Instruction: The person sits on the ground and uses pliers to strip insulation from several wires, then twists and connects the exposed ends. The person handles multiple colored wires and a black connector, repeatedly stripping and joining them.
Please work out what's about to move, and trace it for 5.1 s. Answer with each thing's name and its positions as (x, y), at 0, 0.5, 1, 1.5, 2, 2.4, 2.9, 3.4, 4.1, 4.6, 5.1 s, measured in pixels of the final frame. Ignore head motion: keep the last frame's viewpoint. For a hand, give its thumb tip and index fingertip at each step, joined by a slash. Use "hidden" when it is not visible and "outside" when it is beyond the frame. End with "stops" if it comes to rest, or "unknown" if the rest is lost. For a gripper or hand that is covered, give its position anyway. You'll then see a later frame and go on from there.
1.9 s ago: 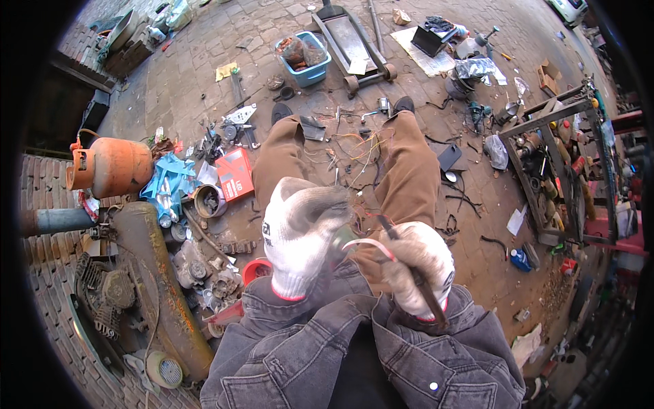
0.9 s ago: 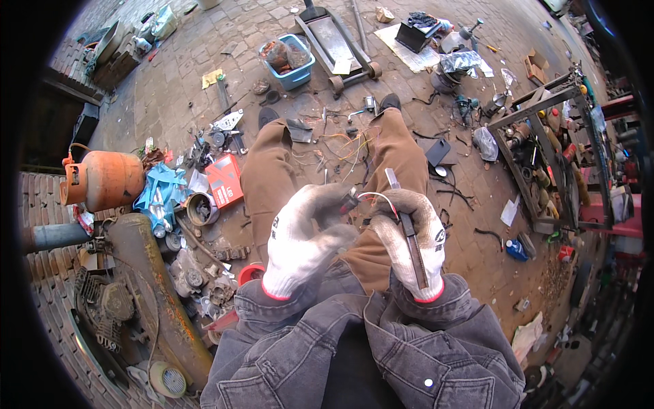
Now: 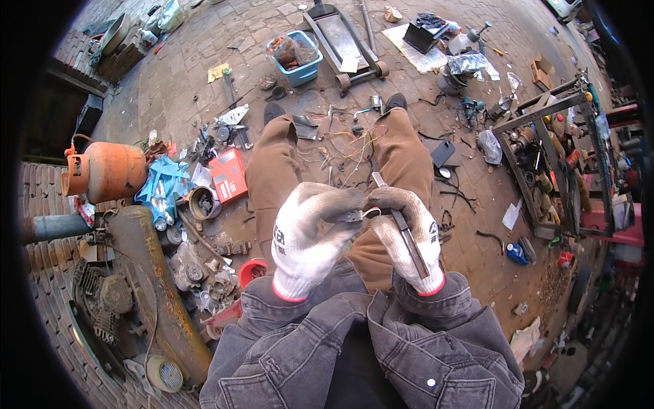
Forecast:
flat metal blade tool: (402, 225) (397, 235) (425, 230) (415, 231) (422, 242) (425, 242) (436, 251) (429, 244) (427, 233) (450, 224) (442, 261)
black connector with colored wires: (354, 216) (380, 233) (353, 208) (362, 211) (385, 227) (390, 226) (369, 237) (385, 242) (391, 246) (389, 242) (383, 235)
left hand: (356, 227)/(354, 199) (375, 243)/(379, 214) (343, 223)/(362, 204) (360, 228)/(365, 207) (385, 250)/(371, 223) (381, 260)/(378, 226) (363, 256)/(384, 234) (379, 263)/(383, 224) (383, 271)/(385, 235) (377, 262)/(381, 231) (375, 251)/(378, 230)
right hand: (377, 229)/(378, 198) (371, 233)/(371, 207) (377, 277)/(405, 201) (376, 225)/(387, 202) (398, 237)/(399, 216) (378, 245)/(404, 219) (387, 261)/(412, 226) (383, 260)/(403, 223) (400, 249)/(410, 215) (464, 249)/(426, 203) (410, 273)/(417, 234)

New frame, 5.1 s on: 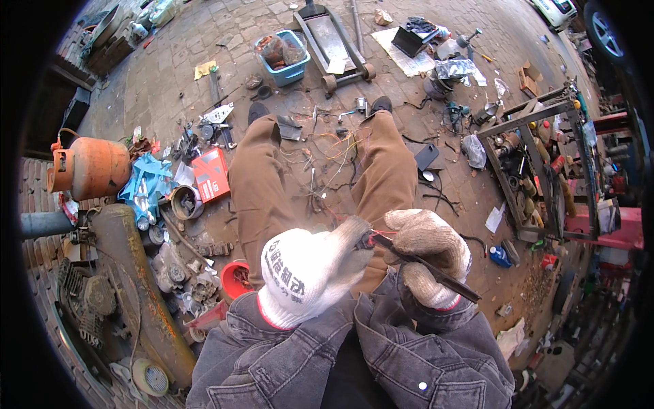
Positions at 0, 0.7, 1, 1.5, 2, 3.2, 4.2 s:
right hand: (395, 277)/(402, 239) (388, 271)/(392, 241) (389, 273)/(390, 246) (399, 260)/(387, 236) (381, 272)/(381, 245) (393, 267)/(387, 252) (402, 263)/(388, 249)

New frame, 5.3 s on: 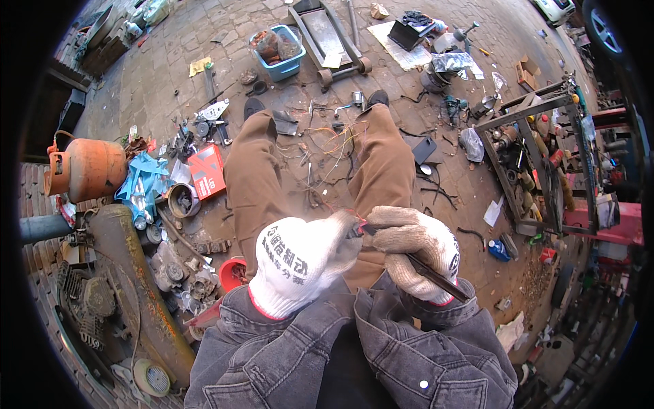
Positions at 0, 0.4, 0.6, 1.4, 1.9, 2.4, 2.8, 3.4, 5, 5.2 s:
flat metal blade tool: (417, 264) (416, 264) (413, 264) (426, 249) (415, 237) (423, 239) (425, 257) (419, 255) (411, 264) (411, 264)
black connector with colored wires: (358, 229) (357, 229) (357, 230) (362, 242) (360, 238) (363, 247) (360, 240) (357, 234) stops
left hand: (352, 247)/(352, 224) (352, 246)/(352, 227) (353, 247)/(353, 226) (353, 259)/(359, 232) (351, 261)/(354, 228) (355, 263)/(362, 232) (351, 255)/(357, 228) (354, 247)/(358, 222) stops
right hand: (394, 266)/(376, 239) (385, 257)/(378, 241) (383, 256)/(379, 241) (397, 266)/(388, 251) (399, 236)/(374, 212) (416, 243)/(389, 237) (404, 268)/(385, 241) (388, 265)/(376, 242) (383, 254)/(377, 245) (384, 255)/(376, 245)

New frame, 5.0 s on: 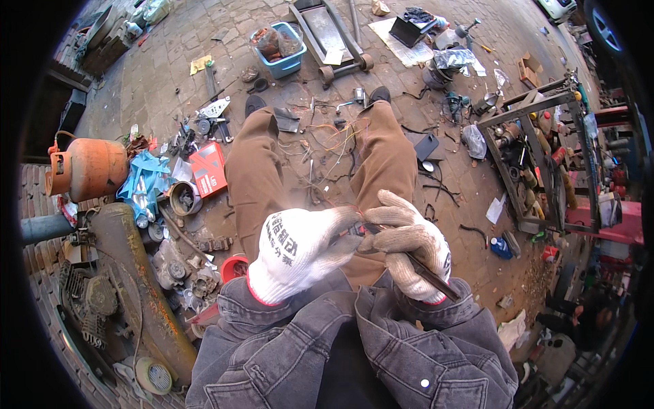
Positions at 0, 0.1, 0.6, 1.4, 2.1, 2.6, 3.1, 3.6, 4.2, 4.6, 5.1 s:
flat metal blade tool: (413, 262) (413, 262) (410, 269) (409, 267) (414, 263) (412, 264) (413, 249) (412, 243) (379, 218) (359, 216) (361, 235)
black connector with colored wires: (357, 229) (357, 229) (358, 223) (358, 229) (358, 228) (358, 226) (356, 229) (357, 231) (360, 215) (352, 195) (349, 193)
left hand: (354, 243)/(358, 216) (354, 244)/(358, 217) (351, 239)/(354, 216) (351, 248)/(356, 216) (352, 244)/(353, 221) (354, 242)/(355, 218) (350, 243)/(355, 217) (352, 247)/(357, 220) (354, 229)/(353, 217) (346, 206)/(351, 188) (347, 199)/(348, 191)
right hand: (385, 251)/(378, 242) (386, 252)/(378, 242) (375, 260)/(372, 243) (376, 265)/(372, 246) (382, 262)/(374, 243) (380, 262)/(373, 245) (392, 256)/(378, 242) (398, 250)/(380, 233) (392, 217)/(376, 213) (381, 202)/(371, 196) (409, 207)/(399, 210)

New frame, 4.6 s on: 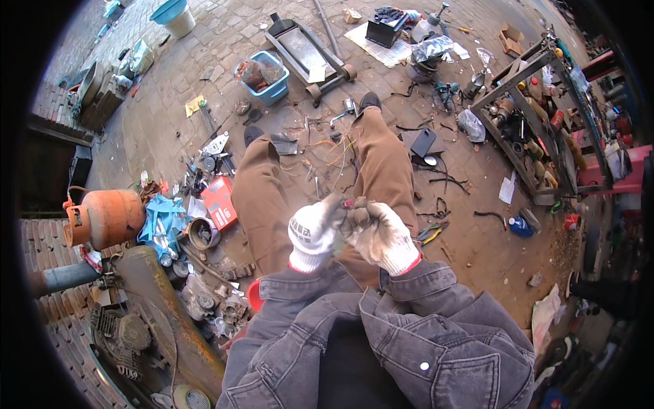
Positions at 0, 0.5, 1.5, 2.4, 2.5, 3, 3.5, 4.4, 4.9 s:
flat metal blade tool: (358, 223) (356, 241) (405, 237) (393, 257) (398, 263) (409, 221) (402, 233) (402, 231) (412, 224)
black connector with colored wires: (346, 204) (345, 203) (349, 214) (350, 214) (350, 212) (358, 217) (356, 221) (356, 221) (350, 216)
left hand: (343, 216)/(344, 198) (343, 209)/(344, 202) (346, 228)/(344, 209) (344, 226)/(341, 213) (344, 227)/(340, 213) (355, 231)/(353, 212) (352, 234)/(349, 217) (347, 232)/(350, 214) (346, 231)/(346, 212)
right hand: (376, 206)/(365, 202) (399, 206)/(387, 210) (379, 239)/(370, 219) (364, 251)/(357, 237) (367, 247)/(358, 233) (378, 220)/(376, 196) (362, 234)/(362, 215) (364, 234)/(365, 218) (376, 220)/(379, 208)

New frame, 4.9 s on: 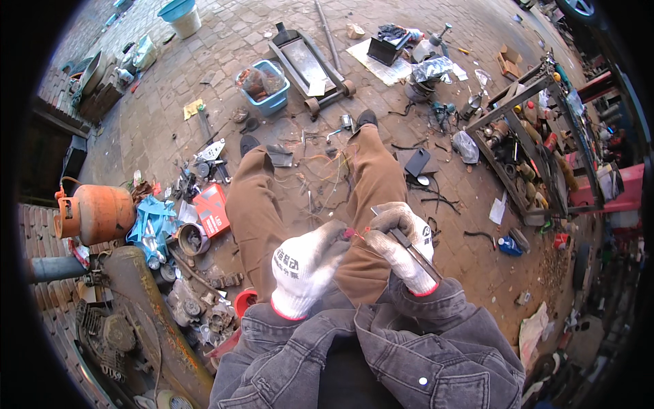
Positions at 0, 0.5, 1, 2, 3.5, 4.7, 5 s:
flat metal blade tool: (407, 244) (394, 250) (418, 244) (417, 252) (413, 260) (427, 251) (406, 248)
black connector with colored wires: (346, 234) (354, 242) (362, 252) (356, 242) (374, 248) (387, 235) (374, 248)
left hand: (342, 248)/(343, 229) (355, 262)/(356, 236) (366, 268)/(366, 236) (362, 270)/(361, 243) (365, 255)/(365, 252) (259, 317)/(252, 316) (357, 260)/(349, 232)
right hand: (372, 239)/(375, 227) (363, 247)/(361, 242) (373, 243)/(364, 248) (373, 244)/(364, 242) (380, 260)/(382, 236) (399, 227)/(390, 216) (380, 250)/(380, 232)

